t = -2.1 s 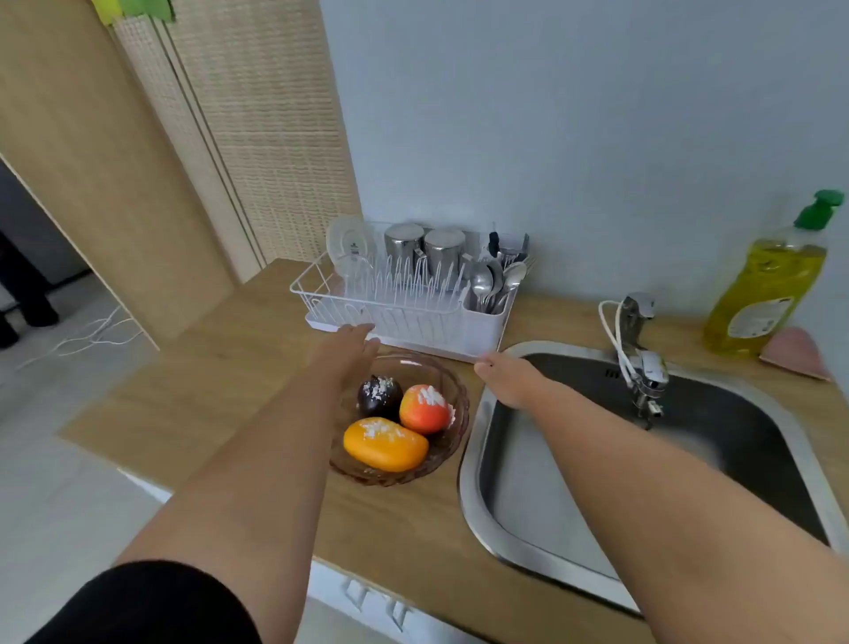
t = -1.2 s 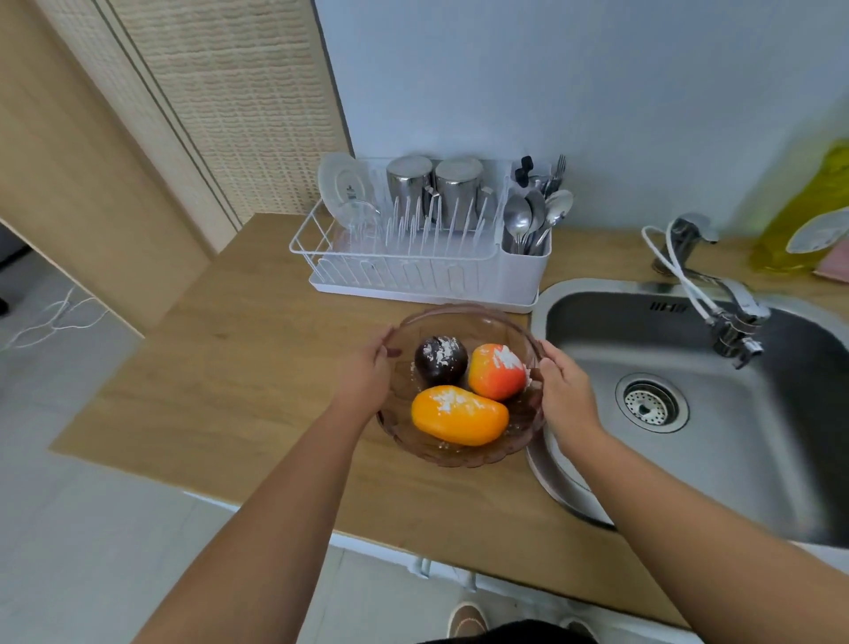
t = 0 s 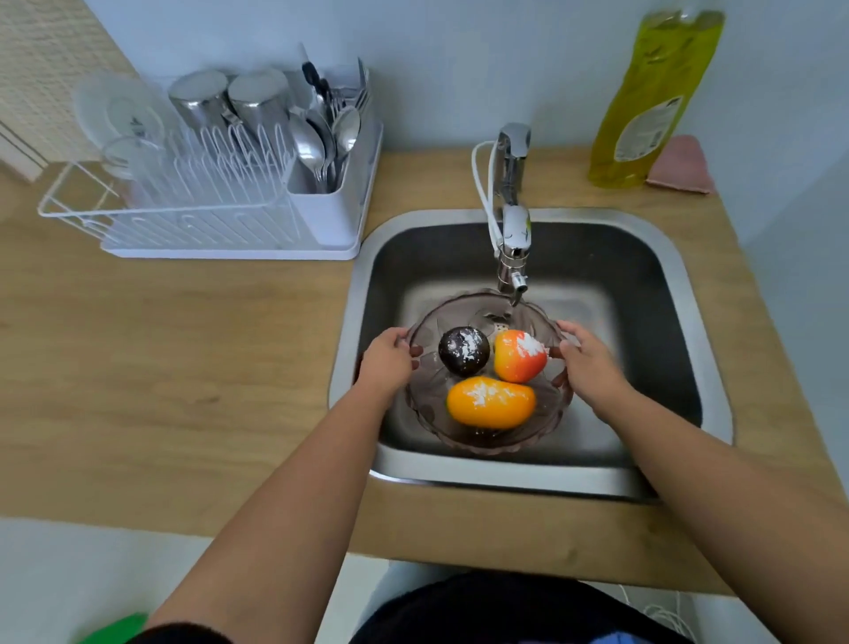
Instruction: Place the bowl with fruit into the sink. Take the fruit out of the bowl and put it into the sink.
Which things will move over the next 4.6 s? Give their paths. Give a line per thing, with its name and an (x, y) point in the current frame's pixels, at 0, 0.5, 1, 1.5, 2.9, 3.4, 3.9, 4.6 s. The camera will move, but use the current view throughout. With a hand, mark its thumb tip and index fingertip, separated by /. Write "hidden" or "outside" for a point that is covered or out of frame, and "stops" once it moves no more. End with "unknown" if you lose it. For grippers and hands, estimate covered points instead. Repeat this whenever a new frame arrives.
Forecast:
brown glass bowl: (488, 372) (486, 383) (475, 383) (463, 384) stops
dark purple plum: (463, 351) (460, 363) (452, 362) (440, 359) (437, 355) (511, 307) (551, 288) (566, 296)
red-yellow apple: (520, 356) (513, 369) (504, 369) (490, 369) (490, 366) (569, 325) (587, 333) (591, 337)
yellow mango: (491, 402) (485, 413) (474, 414) (460, 414) stops
left hand: (399, 344)/(408, 336) (416, 364)/(418, 346) (427, 351)/(417, 319) (442, 382)/(421, 317) (445, 378)/(429, 330) (511, 333)/(497, 294) (550, 308)/(542, 267) (561, 318)/(560, 273)
right hand: (563, 340)/(551, 324) (556, 358)/(542, 339) (545, 358)/(533, 340) (530, 357)/(520, 338) (488, 388)/(492, 344) (550, 348)/(586, 312) (566, 339)/(605, 323) (567, 349)/(611, 328)

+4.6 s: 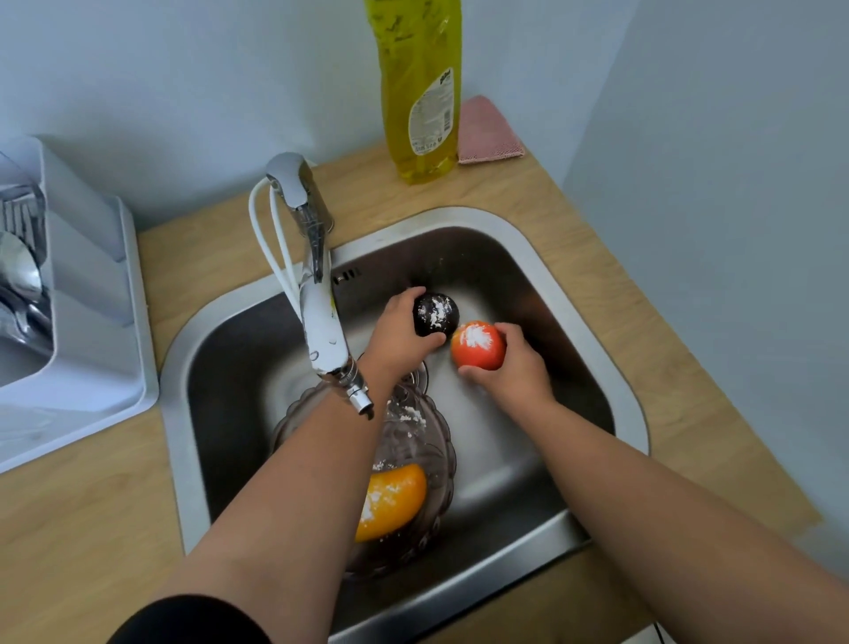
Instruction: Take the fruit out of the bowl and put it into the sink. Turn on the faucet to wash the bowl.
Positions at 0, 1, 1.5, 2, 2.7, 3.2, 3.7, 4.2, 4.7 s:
brown glass bowl: (379, 467) (369, 460) (374, 455) (371, 459) (385, 456) (382, 448) (385, 423) (387, 409) (390, 420)
yellow mango: (387, 501) (371, 510) (373, 508) (399, 464) (499, 430) (506, 475) stops
left hand: (441, 339)/(419, 288) (315, 425)/(301, 392) (305, 420)/(296, 394) (305, 418)/(304, 390) (307, 415)/(308, 388) (293, 412)/(303, 391) (265, 422)/(293, 418) (270, 428)/(292, 416) (268, 429)/(275, 405)
right hand: (460, 372)/(492, 328) (372, 519)/(341, 457) (391, 543)/(350, 484) (418, 495)/(382, 432) (509, 459)/(488, 394) (483, 438)/(467, 373) (273, 203)/(269, 148) (263, 223)/(255, 192) (244, 200)/(235, 172)

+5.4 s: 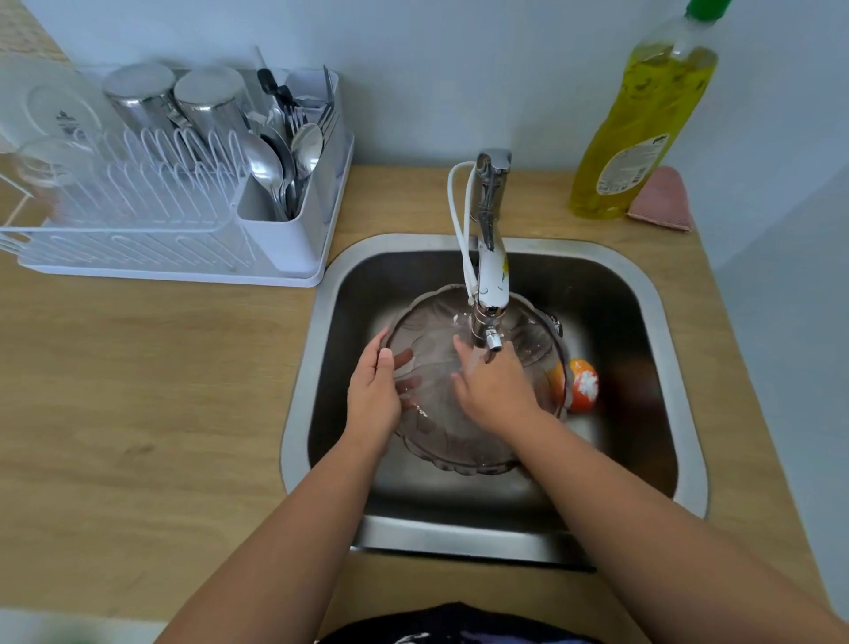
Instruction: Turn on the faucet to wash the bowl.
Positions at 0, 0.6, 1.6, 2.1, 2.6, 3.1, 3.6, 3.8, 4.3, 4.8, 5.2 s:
brown glass bowl: (475, 378) (483, 391) (456, 413) (463, 404) (444, 399) (436, 383) (434, 383) (437, 382) (438, 377) (456, 387) (445, 394)
left hand: (386, 348)/(389, 328) (388, 357)/(399, 339) (367, 371)/(371, 360) (378, 368)/(381, 354) (362, 358)/(366, 341) (352, 350)/(354, 330) (350, 354)/(354, 333) (350, 356)/(355, 337) (351, 353)/(353, 332) (363, 376)/(367, 360) (359, 366)/(361, 352)
right hand: (454, 368)/(461, 334) (428, 400)/(418, 359) (404, 416)/(400, 381) (390, 398)/(394, 360) (495, 414)/(486, 403) (430, 452)/(413, 434) (437, 445)/(413, 417) (394, 433)/(370, 403) (487, 420)/(467, 394) (398, 392)/(390, 354) (445, 442)/(449, 412)

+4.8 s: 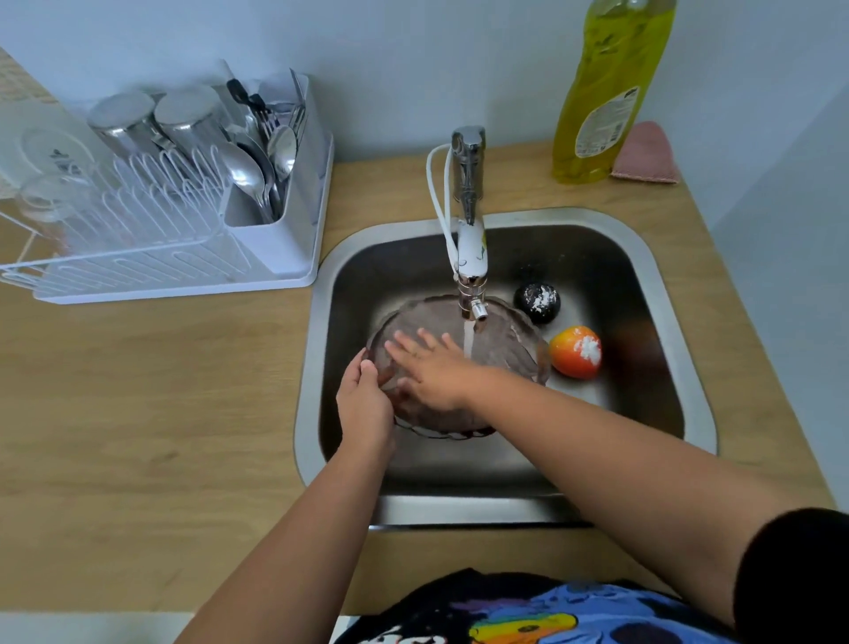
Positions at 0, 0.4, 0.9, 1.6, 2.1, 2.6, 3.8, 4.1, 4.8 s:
brown glass bowl: (458, 365) (447, 373) (421, 367) (406, 347) (406, 332) (407, 327) (393, 333) (394, 336) (413, 372)
left hand: (366, 365)/(369, 350) (360, 355)/(361, 342) (346, 354)/(343, 337) (380, 360)/(339, 288) (378, 327)/(348, 272) (386, 322)/(390, 276) (384, 333)/(381, 280) (376, 335)/(369, 281) (359, 344)/(353, 306)
right hand: (402, 377)/(390, 341) (452, 419)/(455, 391) (471, 388)/(477, 343) (470, 367)/(455, 364) (444, 356)/(446, 348) (429, 395)/(430, 350) (431, 376)/(422, 387) (435, 381)/(421, 386) (432, 385)/(443, 348)

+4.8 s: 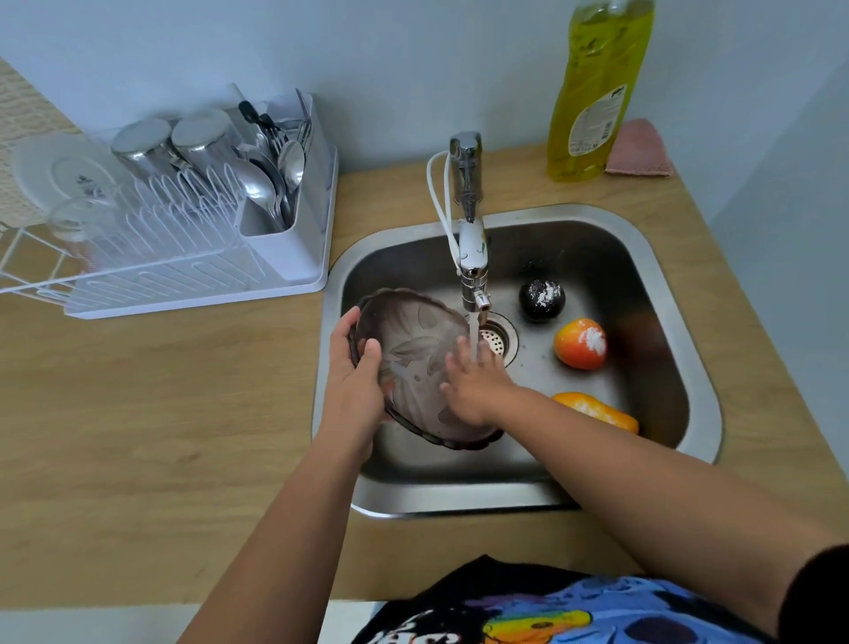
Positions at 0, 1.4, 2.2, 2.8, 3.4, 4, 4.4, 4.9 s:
brown glass bowl: (422, 368) (401, 346) (405, 349) (412, 349) (421, 354) (425, 357) (345, 352) (286, 375)
left hand: (370, 341)/(362, 305) (364, 324)/(342, 280) (403, 332)/(392, 274) (417, 339)/(409, 278) (437, 358)/(434, 299) (442, 367)/(439, 307) (257, 352)/(245, 311) (187, 411)/(172, 377)
right hand: (441, 381)/(450, 346) (452, 386)/(452, 352) (442, 407)/(447, 367) (441, 408)/(430, 377) (436, 404)/(440, 366) (432, 407)/(431, 369) (427, 382)/(425, 344) (374, 374)/(369, 340)

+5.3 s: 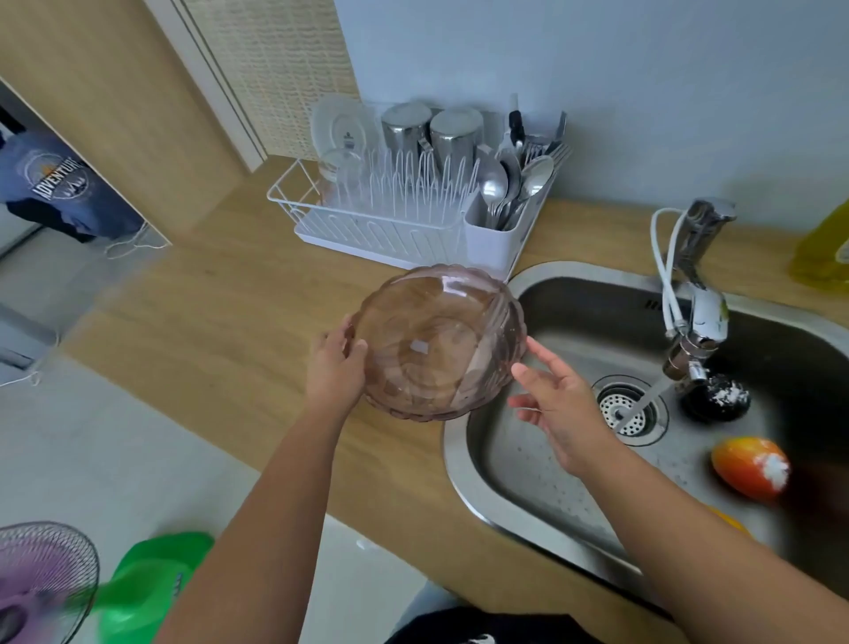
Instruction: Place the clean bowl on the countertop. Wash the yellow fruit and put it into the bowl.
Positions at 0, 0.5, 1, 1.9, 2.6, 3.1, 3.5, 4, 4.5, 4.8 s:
yellow mango: (728, 522) (728, 522) (730, 551) (634, 431) (616, 409) (610, 408) (627, 422) (612, 410) (621, 422) (609, 409)
left hand: (357, 342)/(347, 315) (605, 442)/(621, 432) (668, 539)/(652, 553) (620, 402)/(619, 400) (591, 381)/(598, 396) (588, 385)/(598, 401) (624, 386)/(621, 401) (595, 367)/(598, 376) (602, 382)/(606, 387) (596, 366)/(597, 388)
right hand: (513, 368)/(523, 339) (674, 445)/(655, 437) (759, 518)/(744, 527) (636, 406)/(652, 412) (638, 396)/(638, 394) (646, 391)/(634, 379) (644, 389)/(646, 382) (604, 406)/(629, 375) (637, 392)/(633, 371) (624, 392)/(631, 372)

